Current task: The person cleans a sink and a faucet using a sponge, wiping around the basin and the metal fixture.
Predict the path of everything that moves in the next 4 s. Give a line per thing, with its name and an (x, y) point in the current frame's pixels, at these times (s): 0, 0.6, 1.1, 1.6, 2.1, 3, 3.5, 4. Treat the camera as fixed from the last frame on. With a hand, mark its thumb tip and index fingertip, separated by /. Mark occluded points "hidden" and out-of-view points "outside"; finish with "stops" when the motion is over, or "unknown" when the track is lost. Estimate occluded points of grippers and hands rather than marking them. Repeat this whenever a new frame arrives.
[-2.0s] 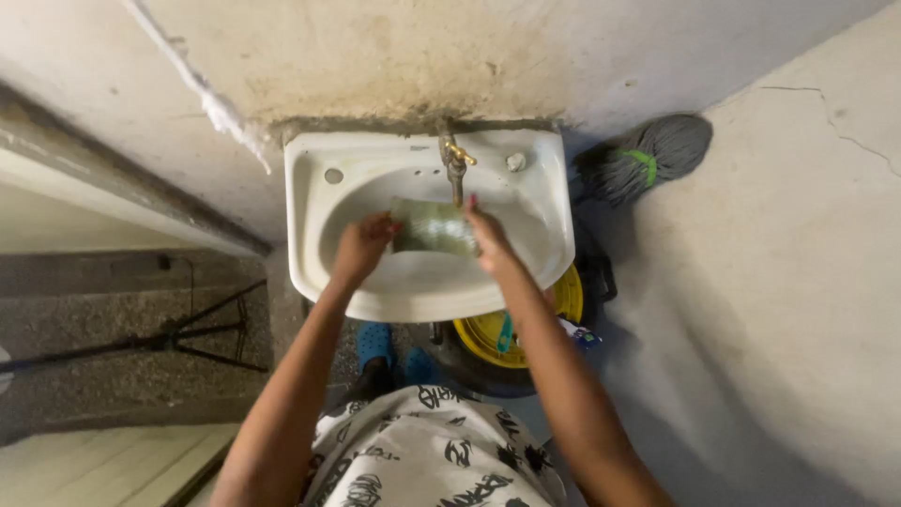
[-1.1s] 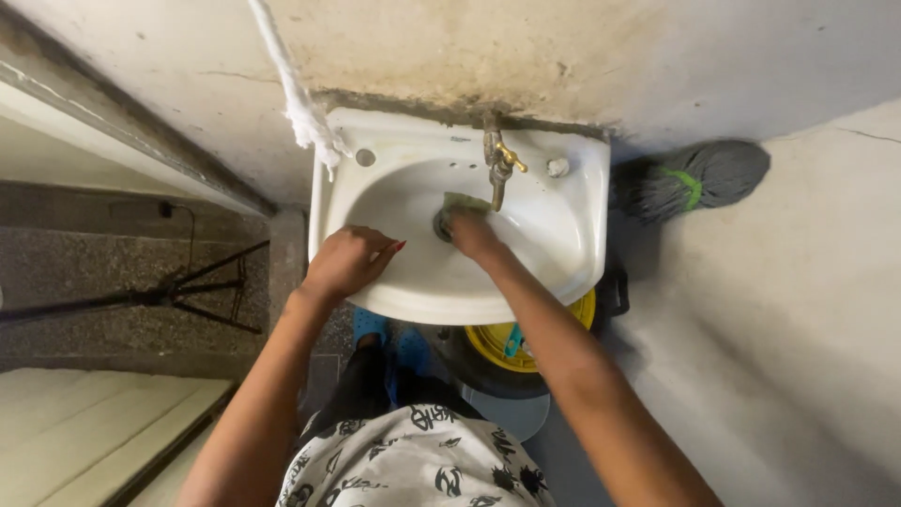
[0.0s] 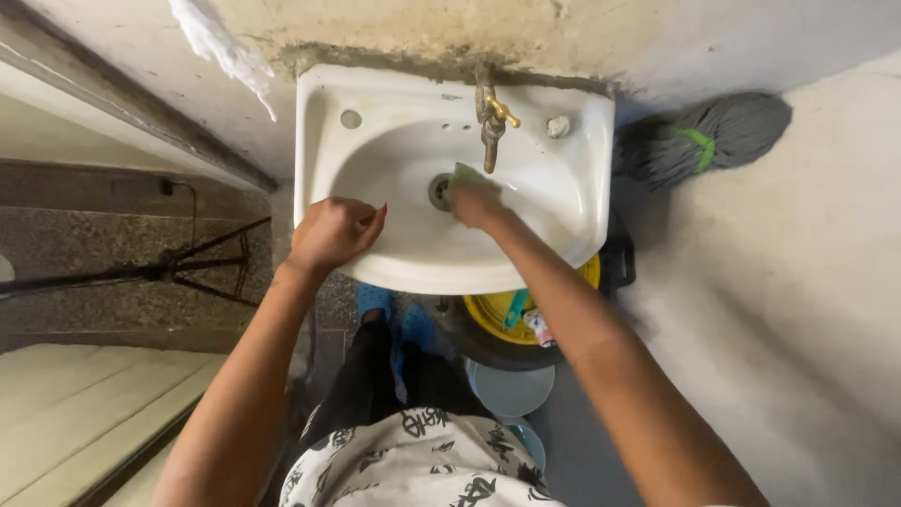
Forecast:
green scouring sponge: (472, 180) (457, 174) (456, 194) (452, 197) (461, 184) (487, 178) (464, 180) (462, 168)
right hand: (455, 205)/(452, 199) (449, 206)/(447, 202) (436, 199)/(439, 199) (433, 196)/(433, 201) (432, 192)/(433, 196) (467, 194)/(468, 190) (442, 209)/(444, 207) (464, 153)/(469, 148)

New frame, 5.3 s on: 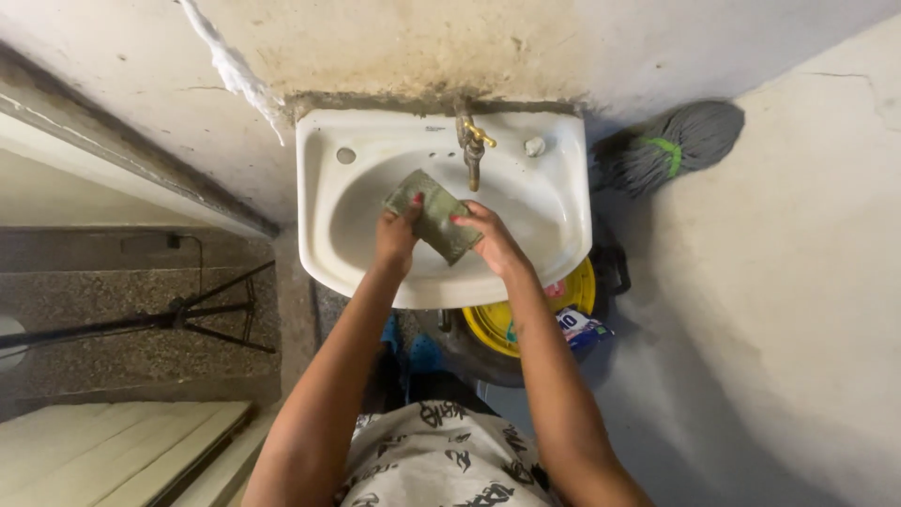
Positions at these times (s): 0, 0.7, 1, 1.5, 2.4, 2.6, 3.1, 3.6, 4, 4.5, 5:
green scouring sponge: (435, 215) (453, 180) (450, 179) (448, 174) (428, 177) (428, 179) (442, 178) (434, 182) (428, 167) (448, 186) (561, 130)
left hand: (416, 201)/(421, 195) (426, 193)/(424, 190) (419, 213)/(417, 206) (397, 224)/(399, 220) stops
right hand: (456, 214)/(451, 203) (456, 176)/(463, 180) (455, 168)/(460, 165) (455, 154)/(451, 162) (437, 166)/(440, 166) (435, 171)/(435, 161) (443, 158)/(436, 157) (442, 155)/(436, 156) (436, 158)/(435, 159) (455, 166)/(445, 165) (556, 136)/(568, 119)

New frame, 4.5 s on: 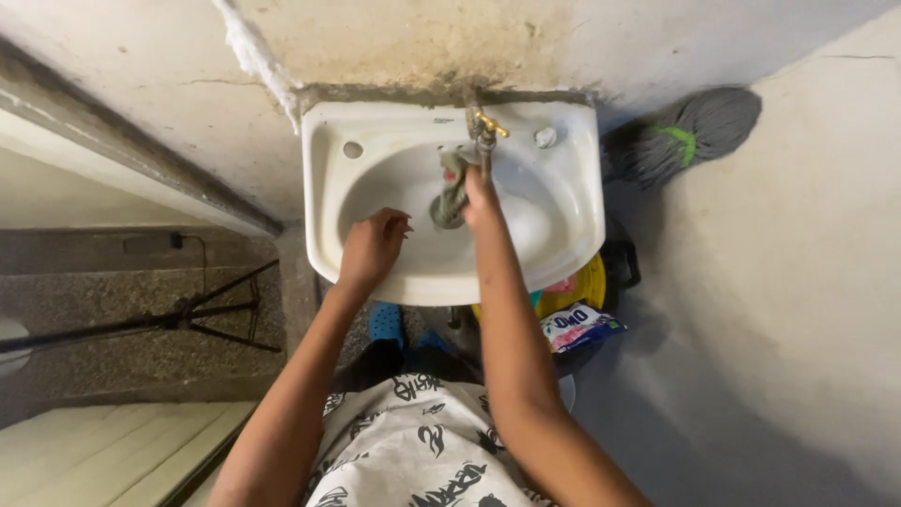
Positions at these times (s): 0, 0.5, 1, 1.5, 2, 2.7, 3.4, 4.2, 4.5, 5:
green scouring sponge: (453, 183) (567, 127) (554, 125) (541, 134) (533, 154) (535, 152) (538, 149) (552, 139) (547, 173) (557, 174)
right hand: (460, 163)/(451, 162) (561, 133)/(574, 116) (564, 137)/(556, 122) (544, 134)/(530, 136) (537, 146)/(536, 151) (535, 147)/(534, 148) (537, 143)/(540, 142) (557, 123)/(561, 120) (554, 141)/(564, 144) (561, 140)/(568, 143)

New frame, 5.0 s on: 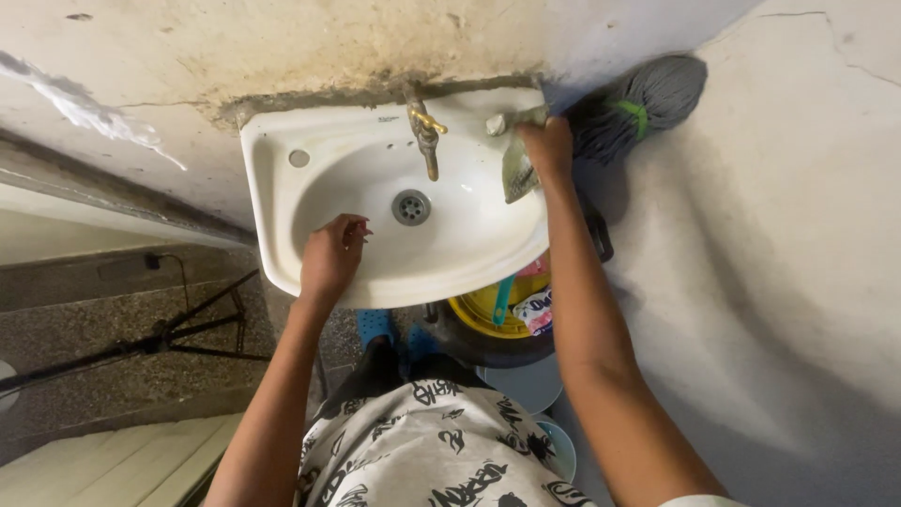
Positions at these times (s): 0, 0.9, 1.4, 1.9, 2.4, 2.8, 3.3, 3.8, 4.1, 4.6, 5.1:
green scouring sponge: (520, 161) (499, 162) (496, 157) (501, 159) (497, 169) (505, 157) (512, 114) (550, 88) (458, 118) (455, 131) (416, 119)
right hand: (518, 125)/(527, 128) (504, 129)/(519, 131) (512, 127)/(518, 127) (507, 122)/(521, 126) (500, 137)/(513, 142) (507, 124)/(520, 122) (507, 119)/(517, 116) (547, 99)/(566, 95) (459, 119)/(478, 116) (451, 135)/(449, 122) (416, 105)/(415, 116)

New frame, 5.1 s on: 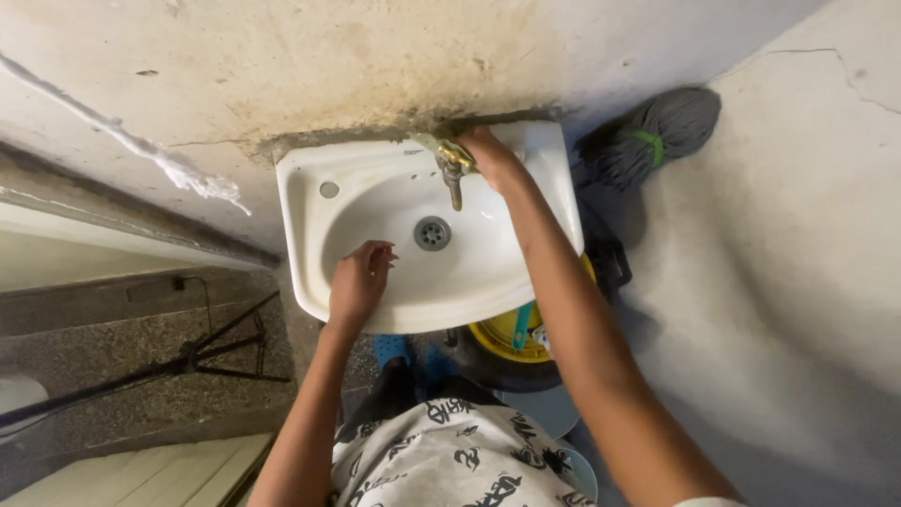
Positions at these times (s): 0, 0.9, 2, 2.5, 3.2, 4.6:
green scouring sponge: (439, 145) (434, 163) (426, 153) (431, 151) stops
right hand: (439, 132)/(438, 142) (414, 154)/(427, 164) (406, 140)/(417, 153) (419, 135)/(416, 140) (419, 140)/(422, 157) (428, 151)/(423, 155)

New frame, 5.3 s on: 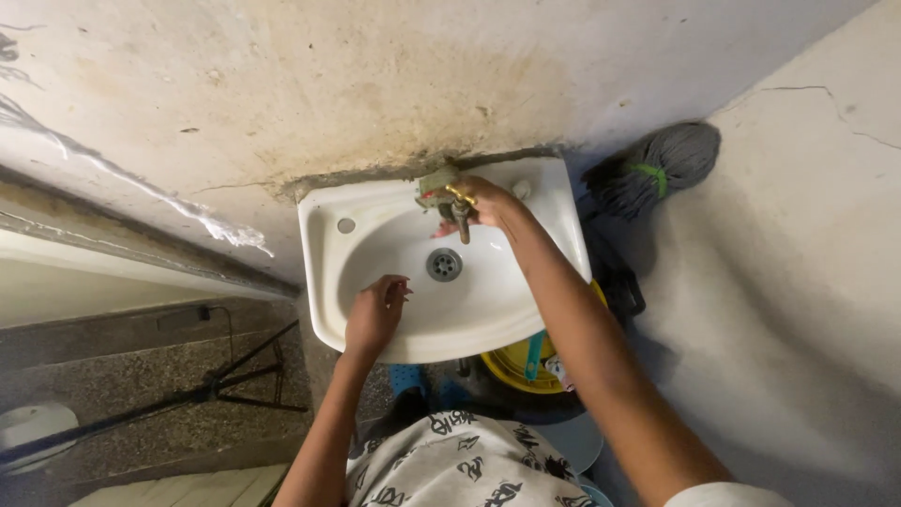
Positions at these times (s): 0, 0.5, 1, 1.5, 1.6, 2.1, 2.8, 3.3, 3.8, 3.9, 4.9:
green scouring sponge: (441, 189) (450, 195) (442, 185) (459, 181) (459, 181) (444, 189) (449, 221) (454, 233) (474, 248) (486, 239) (454, 214)
right hand: (444, 183)/(431, 195) (458, 189)/(439, 190) (433, 178)/(444, 180) (461, 174)/(441, 175) (468, 186)/(444, 182) (429, 165)/(433, 177) (440, 227)/(461, 209) (438, 224)/(443, 221) (456, 241)/(461, 238) (474, 231)/(481, 219) (440, 213)/(457, 222)

